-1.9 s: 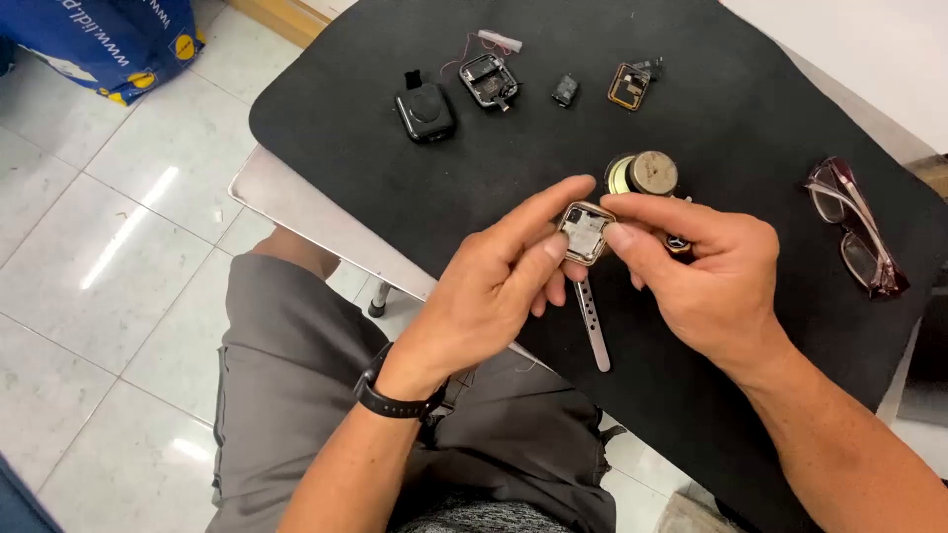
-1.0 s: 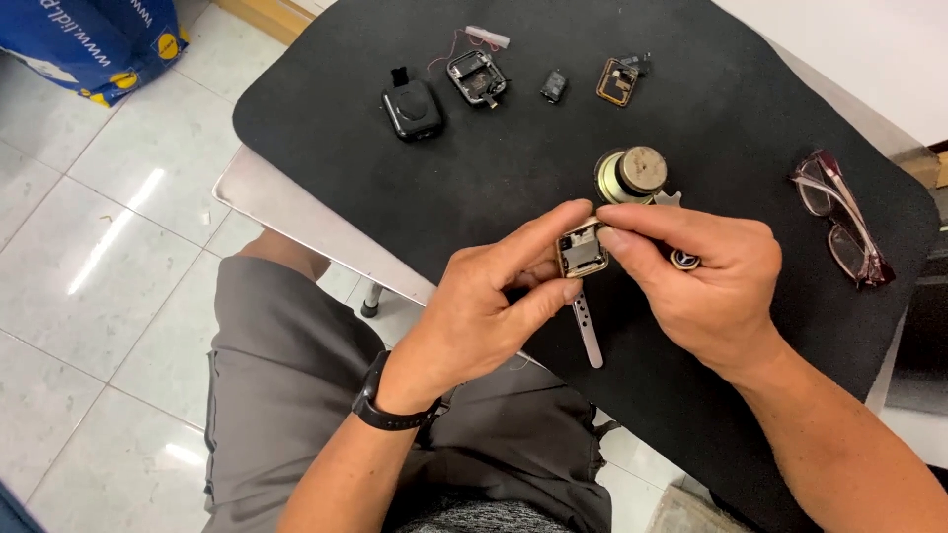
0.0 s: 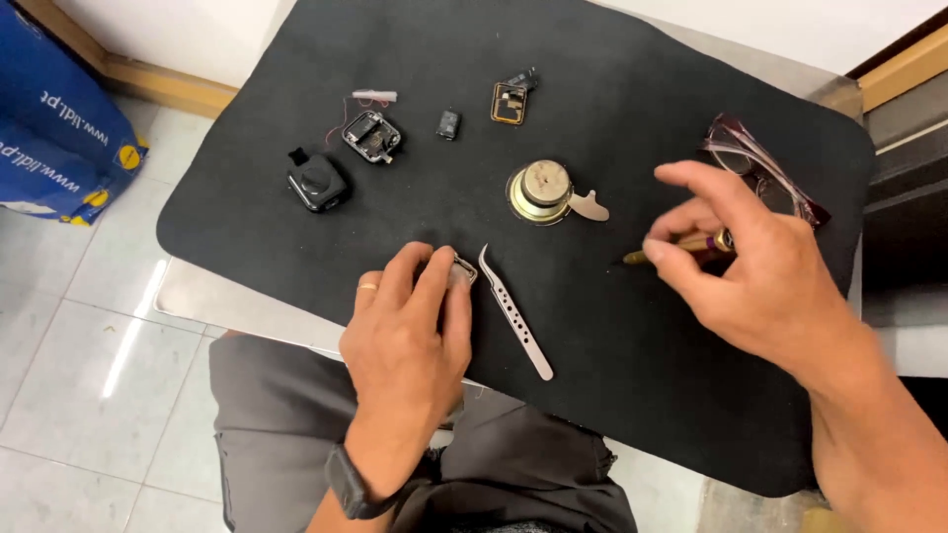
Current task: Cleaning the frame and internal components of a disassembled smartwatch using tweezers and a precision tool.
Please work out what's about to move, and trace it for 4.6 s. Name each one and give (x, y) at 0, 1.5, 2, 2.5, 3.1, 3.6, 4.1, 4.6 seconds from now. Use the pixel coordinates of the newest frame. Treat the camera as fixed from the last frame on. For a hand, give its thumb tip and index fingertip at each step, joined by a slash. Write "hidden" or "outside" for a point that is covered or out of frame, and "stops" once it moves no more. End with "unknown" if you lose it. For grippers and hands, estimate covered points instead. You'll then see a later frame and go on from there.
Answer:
gold precision screwdriver with purple band: (681, 249) (657, 140) (655, 144) (658, 143) (629, 166) (615, 176) (610, 179) (649, 179)
left hand: (445, 269)/(451, 256) (466, 285)/(449, 265) (469, 284)/(449, 264) (467, 284)/(449, 262) (467, 249)/(457, 240) (549, 205)/(546, 201) (538, 202)/(541, 205) (544, 210)/(545, 205)
right hand: (663, 251)/(660, 179) (644, 118)/(679, 98) (640, 124)/(675, 105) (649, 117)/(682, 101) (631, 129)/(640, 129) (616, 141)/(619, 144) (610, 144)/(612, 145) (657, 137)/(684, 129)

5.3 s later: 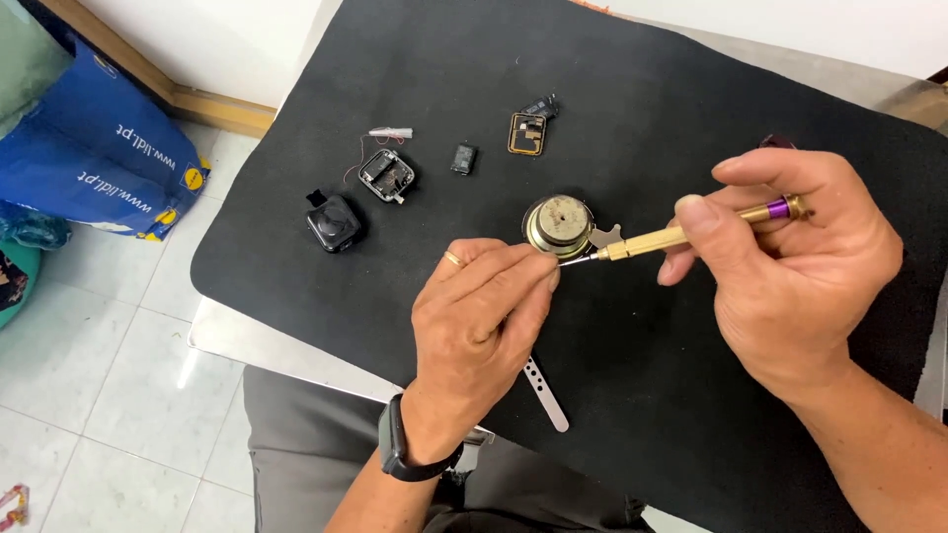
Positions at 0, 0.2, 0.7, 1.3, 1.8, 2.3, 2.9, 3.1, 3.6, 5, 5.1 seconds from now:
gold precision screwdriver with purple band: (681, 234) (680, 235) (683, 239) (701, 244) (719, 320) (708, 318) (691, 309) (673, 306) (672, 301) (690, 240) (687, 243)
left hand: (551, 263)/(552, 261) (550, 261)/(554, 263) (553, 266)/(555, 263) (563, 278)/(566, 284) (569, 306)/(573, 320) (571, 304)/(577, 314) (575, 301)/(578, 305) (576, 298)/(582, 305) (575, 298)/(579, 301) (474, 362)/(447, 315) (483, 362)/(454, 308)
right hand: (685, 193)/(723, 181) (684, 193)/(719, 183) (689, 204)/(723, 174) (706, 211)/(750, 160) (728, 323)/(791, 272) (714, 315)/(737, 273) (694, 271)/(704, 271) (681, 275)/(684, 266) (635, 294)/(665, 252) (680, 211)/(699, 165) (681, 208)/(702, 166)

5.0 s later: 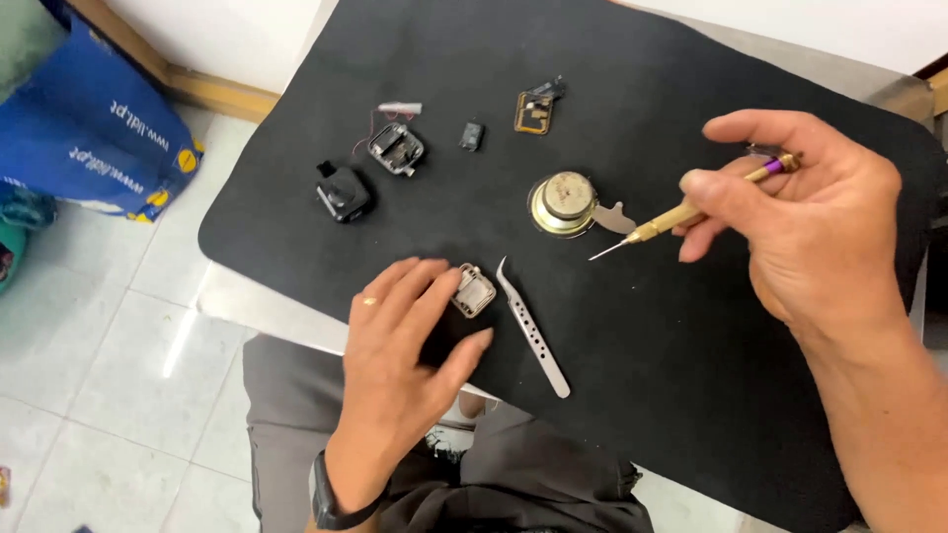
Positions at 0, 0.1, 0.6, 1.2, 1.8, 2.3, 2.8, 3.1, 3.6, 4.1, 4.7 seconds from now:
gold precision screwdriver with purple band: (693, 209) (690, 212) (620, 257) (546, 267) (521, 283) (521, 280) (522, 282) (489, 293) (495, 291) (485, 293) (522, 284)
left hand: (483, 324)/(458, 277) (490, 326)/(465, 272) (488, 302)/(454, 255) (471, 302)/(460, 269) (473, 302)/(448, 271) (475, 299)/(452, 272) stops
right hand: (685, 180)/(704, 136) (686, 178)/(707, 137) (602, 238)/(631, 186) (517, 253)/(518, 222) (504, 261)/(505, 260) (505, 262)/(507, 256) (502, 262)/(502, 254) (495, 287)/(481, 270) (500, 280)/(489, 266) (494, 289)/(477, 270) (499, 272)/(503, 259)

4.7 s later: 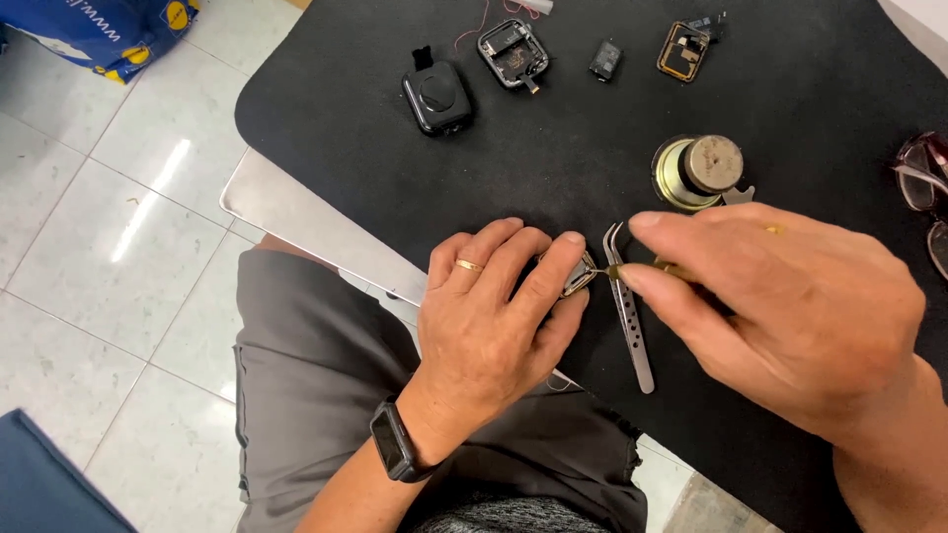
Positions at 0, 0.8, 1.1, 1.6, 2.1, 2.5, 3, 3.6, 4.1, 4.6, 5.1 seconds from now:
gold precision screwdriver with purple band: (664, 268) (681, 260) (686, 257) (700, 249) (694, 250) (700, 306) (692, 339) (659, 326) (663, 320) stops
left hand: (579, 273)/(573, 240) (579, 275)/(577, 241) (577, 274)/(575, 240) (583, 296)/(570, 240) (576, 305)/(546, 260) (602, 305)/(526, 283) (597, 303)/(522, 290) (598, 304)/(529, 280) stops
right hand: (634, 247)/(646, 233) (628, 242)/(656, 205) (649, 214)/(677, 191) (681, 203)/(705, 165) (675, 202)/(699, 170) (697, 305)/(749, 257) (686, 331)/(777, 323) (655, 321)/(709, 320) (656, 312)/(709, 300) (654, 305)/(708, 291) (658, 304)/(707, 288)

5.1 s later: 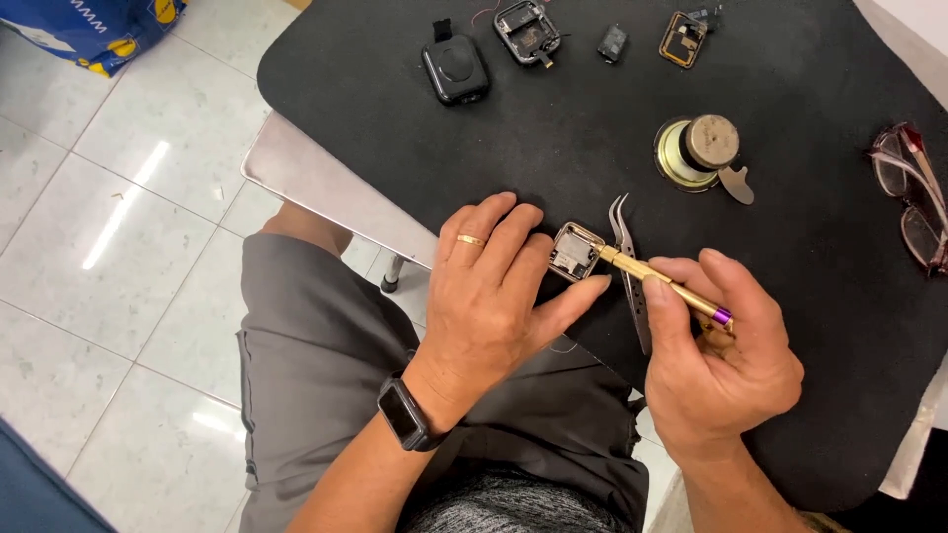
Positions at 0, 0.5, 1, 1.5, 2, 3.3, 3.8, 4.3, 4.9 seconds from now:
gold precision screwdriver with purple band: (664, 283) (664, 287) (664, 287) (667, 276) (661, 220) (615, 191) (619, 193) hidden hidden
left hand: (607, 271)/(542, 250) (608, 269)/(540, 254) (611, 271)/(542, 254) (607, 272)/(541, 252) (602, 267)/(541, 253) (601, 262)/(541, 243) (594, 265)/(543, 237) (584, 271)/(542, 234) (576, 266)/(544, 233)
right hand: (659, 274)/(707, 255) (664, 276)/(705, 263) (662, 271)/(705, 261) (664, 259)/(702, 242) (646, 204)/(647, 176) (593, 188)/(585, 164) (603, 190)/(581, 158) (581, 178)/(638, 211) (593, 203)/(608, 223)

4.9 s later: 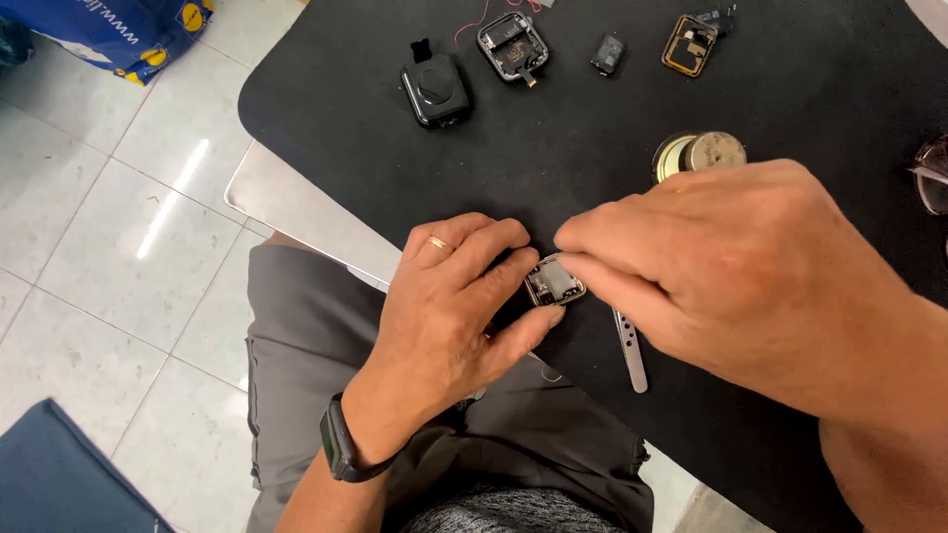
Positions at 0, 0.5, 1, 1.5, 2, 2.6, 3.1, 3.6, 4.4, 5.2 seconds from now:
right hand: (576, 241)/(593, 262) (537, 243)/(548, 222) (596, 243)/(550, 208) (598, 255)/(525, 230) (593, 248)/(528, 223) (588, 204)/(582, 203) (587, 217)/(564, 186) (585, 244)/(546, 212) (581, 230)/(538, 211) (588, 230)/(538, 216)

